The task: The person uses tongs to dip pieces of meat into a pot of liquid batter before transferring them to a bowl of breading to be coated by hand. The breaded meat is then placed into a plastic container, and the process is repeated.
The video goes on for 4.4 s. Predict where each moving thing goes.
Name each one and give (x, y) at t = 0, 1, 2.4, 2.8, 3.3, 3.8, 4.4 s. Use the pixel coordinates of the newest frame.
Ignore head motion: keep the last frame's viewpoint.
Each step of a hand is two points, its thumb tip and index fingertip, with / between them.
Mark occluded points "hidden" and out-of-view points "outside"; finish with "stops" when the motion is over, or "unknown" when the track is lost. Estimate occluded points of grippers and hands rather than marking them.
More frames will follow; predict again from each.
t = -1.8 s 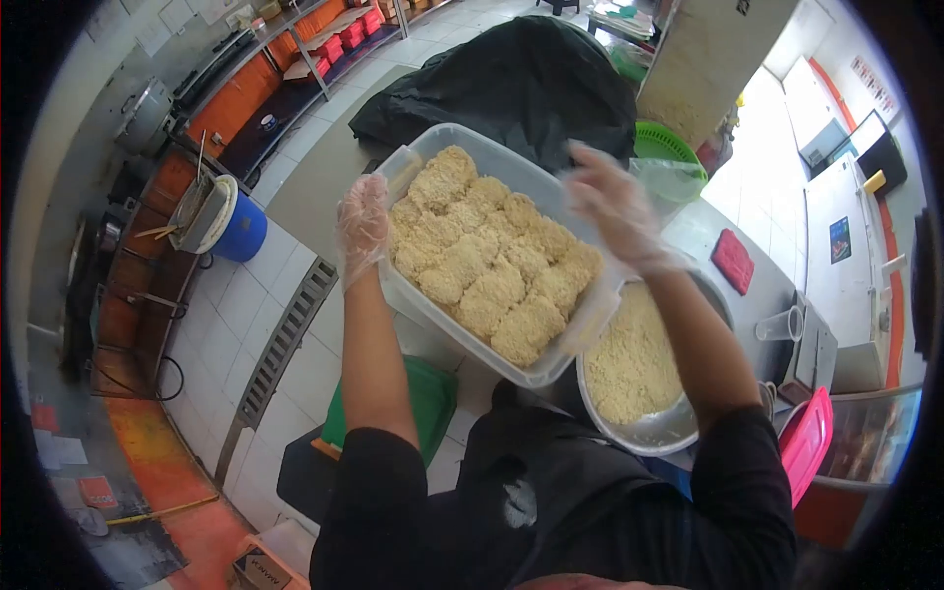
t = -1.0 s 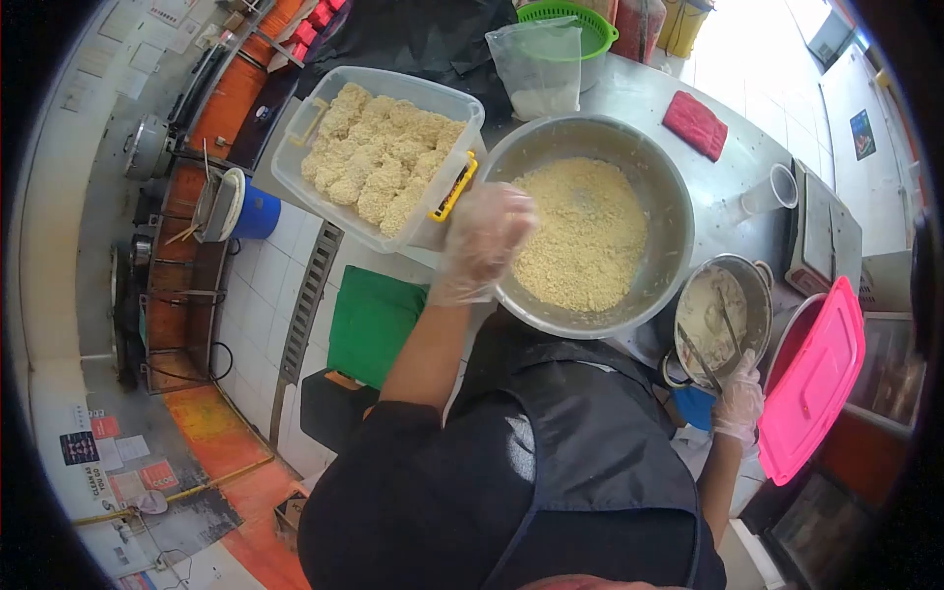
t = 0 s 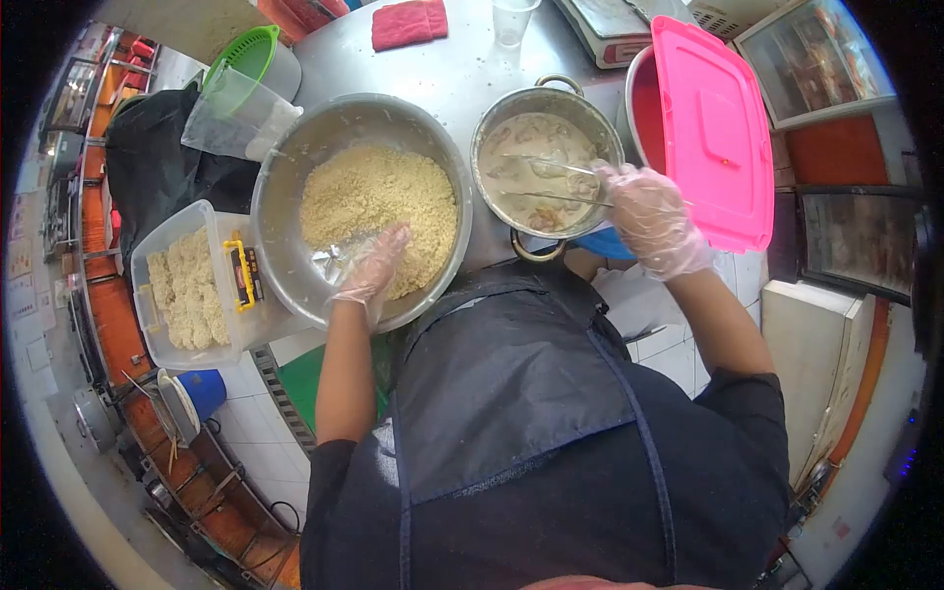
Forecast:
metal tongs: (568, 181) (605, 146) (605, 206) (635, 160) (439, 169) (475, 187) (445, 217)
piece of meat: hidden hidden (534, 195) (575, 117) (387, 181) (355, 204) (355, 204)
left hand: (405, 231)/(403, 226) (339, 230)/(344, 226) (416, 231)/(419, 217) (324, 228)/(321, 222) (304, 234)/(300, 228) (327, 199)/(318, 174) (371, 249)/(380, 247)
right hand: (618, 190)/(610, 174) (664, 188)/(655, 161) (655, 253)/(636, 225) (663, 214)/(658, 182) (528, 205)/(515, 167) (537, 215)/(527, 165) (409, 252)/(414, 244)

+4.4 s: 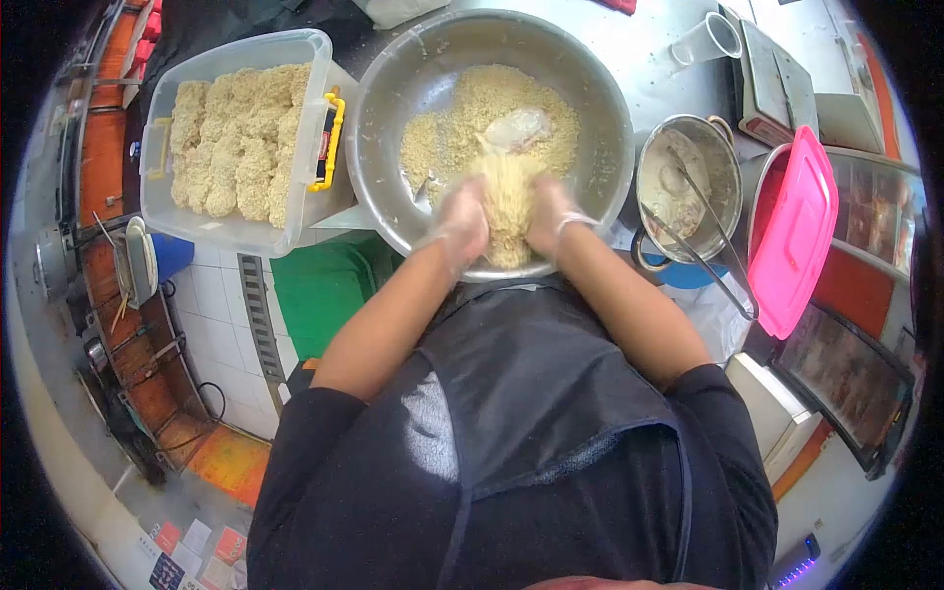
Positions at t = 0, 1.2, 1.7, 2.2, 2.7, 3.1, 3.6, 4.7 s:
piece of meat: (516, 130) (484, 142) (481, 140) (478, 138) (492, 133) (502, 130) (512, 127) (593, 94)
left hand: (489, 177)/(488, 177) (399, 143)/(423, 138) (403, 139)/(424, 134) (405, 130)/(408, 131) (378, 167)/(389, 161) (447, 210)/(447, 196) (478, 242)/(454, 241) (444, 224)/(444, 208)
right hand: (529, 200)/(530, 192) (490, 125)/(485, 137) (494, 186)/(490, 173) (531, 144)/(534, 96) (492, 176)/(496, 149) (410, 151)/(411, 159) (522, 100)/(528, 104) (609, 83)/(618, 74)

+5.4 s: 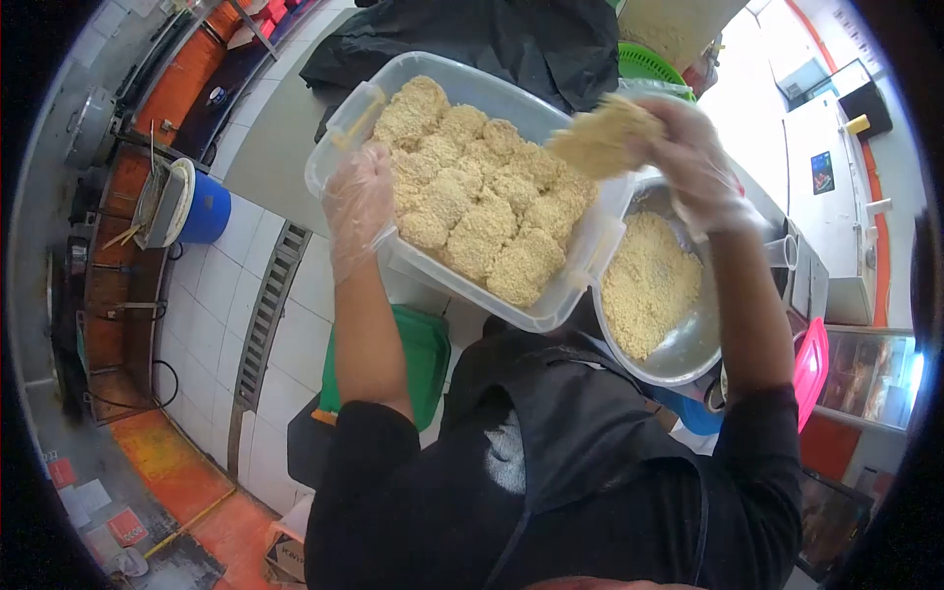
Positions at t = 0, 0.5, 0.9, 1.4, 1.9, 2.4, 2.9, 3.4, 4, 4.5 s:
metal tongs: (779, 385) (779, 385) (779, 385) (779, 385) (761, 380) (764, 378) (772, 389) (754, 387) (746, 395) (766, 395)
piece of meat: (602, 139) (444, 135) (451, 131) (466, 130) stops
piece of meat: hidden hidden hidden hidden hidden hidden (756, 351) (734, 348) (734, 365) (768, 357)
left hand: (383, 156)/(382, 159) (379, 158)/(379, 156) (382, 158)/(374, 151) (402, 168)/(390, 157) (658, 217)/(655, 197) (641, 254)/(634, 236) (632, 269)/(625, 234) (655, 322)/(648, 304) (666, 311)/(675, 306) (631, 338)/(626, 338)
right hand: (629, 128)/(615, 103) (465, 103)/(467, 90) (457, 157)/(473, 129) (750, 302)/(747, 294) (761, 421)/(771, 400) (767, 414)/(768, 403) (772, 429)/(779, 413) (760, 428)/(763, 412) (758, 440)/(759, 423) (759, 436)/(766, 422)

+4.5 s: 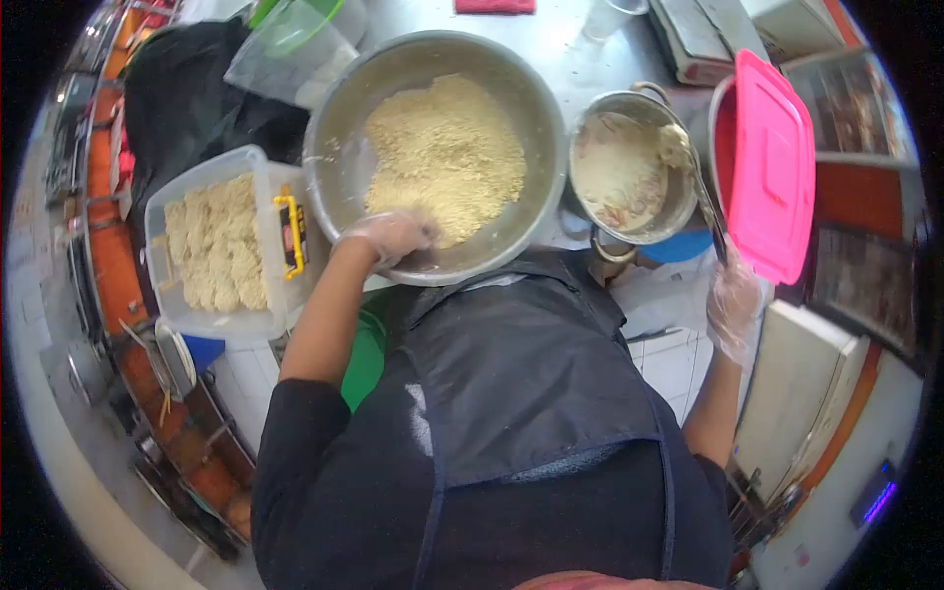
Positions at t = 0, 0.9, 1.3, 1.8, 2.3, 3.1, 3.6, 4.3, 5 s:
metal tongs: (705, 199) (661, 202) (652, 208) stops
piece of meat: (673, 146) (418, 158) (418, 158) (418, 158) (413, 170) (406, 187) (403, 209) (422, 155) (417, 171)
left hand: (422, 252)/(433, 247) (376, 162)/(363, 139) (395, 180)/(385, 161) (422, 196)/(424, 206) (420, 209)/(415, 220) (388, 255)/(374, 260) (383, 248)/(376, 251) (404, 204)/(397, 183) (401, 255)/(409, 242)
right hand: (722, 264)/(725, 238) (686, 266)/(697, 233) (500, 124)/(494, 96) (479, 190)/(483, 174) (458, 224)/(466, 208) (397, 160)/(393, 170) (412, 225)/(409, 197) (478, 213)/(478, 191) (375, 171)/(376, 179)

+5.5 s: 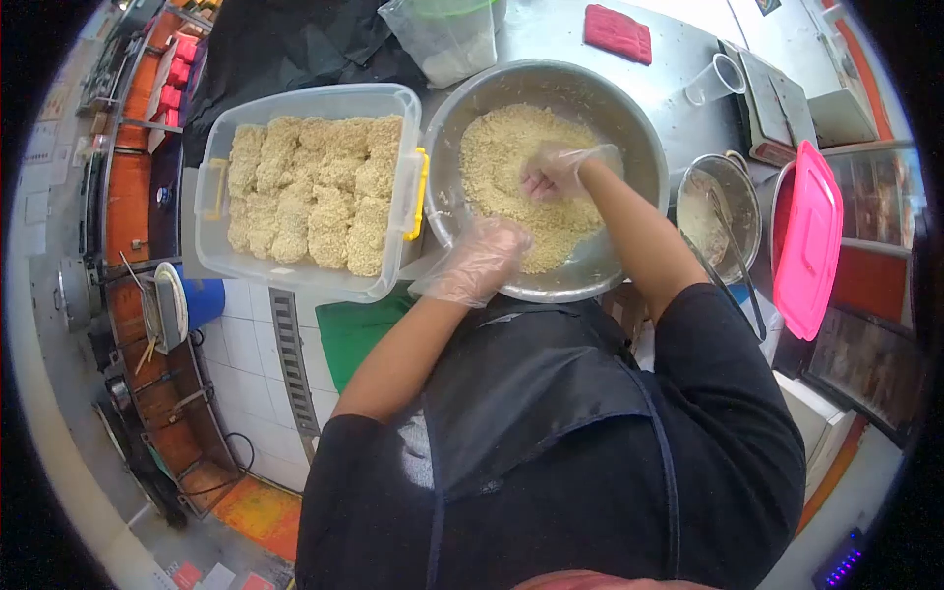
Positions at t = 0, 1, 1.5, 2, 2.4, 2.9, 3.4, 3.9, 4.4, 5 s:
metal tongs: (730, 258) (730, 258) (730, 258) (730, 258) (730, 258) (730, 258) (730, 258) (719, 250) (762, 250) (762, 255)
piece of meat: (524, 184) (551, 171) (540, 167) (498, 73) (324, 137) (298, 157) stops
left hand: (528, 251)/(518, 248) (245, 182)/(245, 187) (236, 183)/(239, 185) (258, 188)/(251, 173) (274, 203)/(275, 177) (274, 208)/(279, 176) (273, 199)/(272, 169) (362, 160)/(339, 124) (491, 162)/(473, 135) (606, 244)/(586, 224)
right hand: (534, 174)/(524, 179) (554, 182)/(560, 165) (546, 167)/(550, 152) (489, 60)/(488, 40) (331, 136)/(330, 128) (283, 184)/(278, 133) (274, 186)/(254, 135) (725, 300)/(748, 240) (776, 292)/(789, 259) (788, 290)/(783, 271)

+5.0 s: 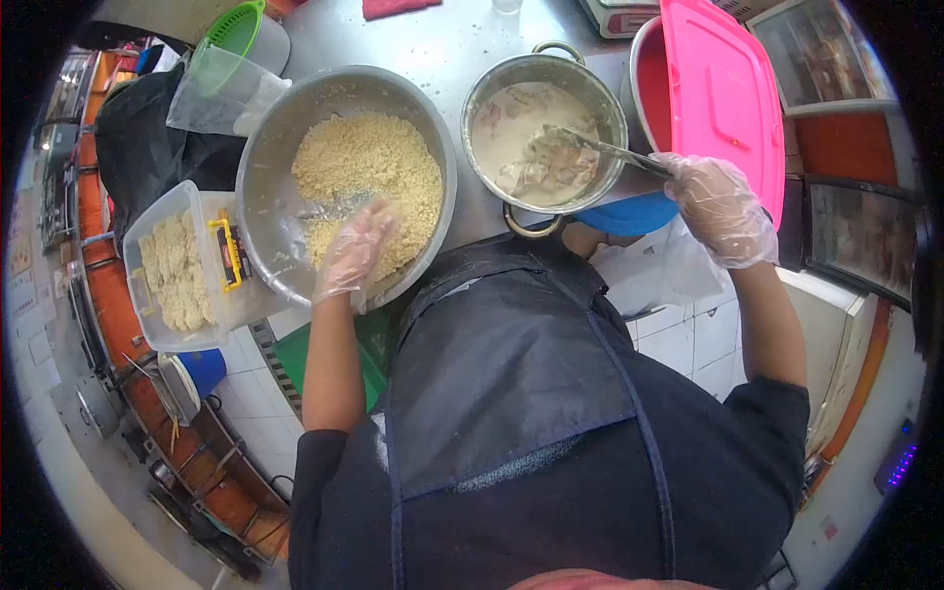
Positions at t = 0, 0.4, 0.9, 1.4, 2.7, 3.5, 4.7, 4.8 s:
metal tongs: (612, 152) (621, 124) (585, 154) (573, 150) (627, 130) (452, 121) (561, 192) (561, 192)
piece of meat: hidden hidden hidden hidden (576, 90) (332, 178) hidden hidden
left hand: (396, 222)/(388, 206) (332, 223)/(310, 213) (387, 241)/(372, 227) (378, 235)/(363, 218) (416, 177)/(401, 134) (300, 215)/(279, 194) (309, 230)/(324, 227) (328, 229)/(339, 232)
right hand: (679, 185)/(663, 161) (685, 169)/(671, 140) (667, 172)/(651, 151) (654, 173)/(637, 152) (685, 198)/(679, 159) (505, 178)/(499, 124) (362, 193)/(376, 192) (373, 208)/(390, 205)

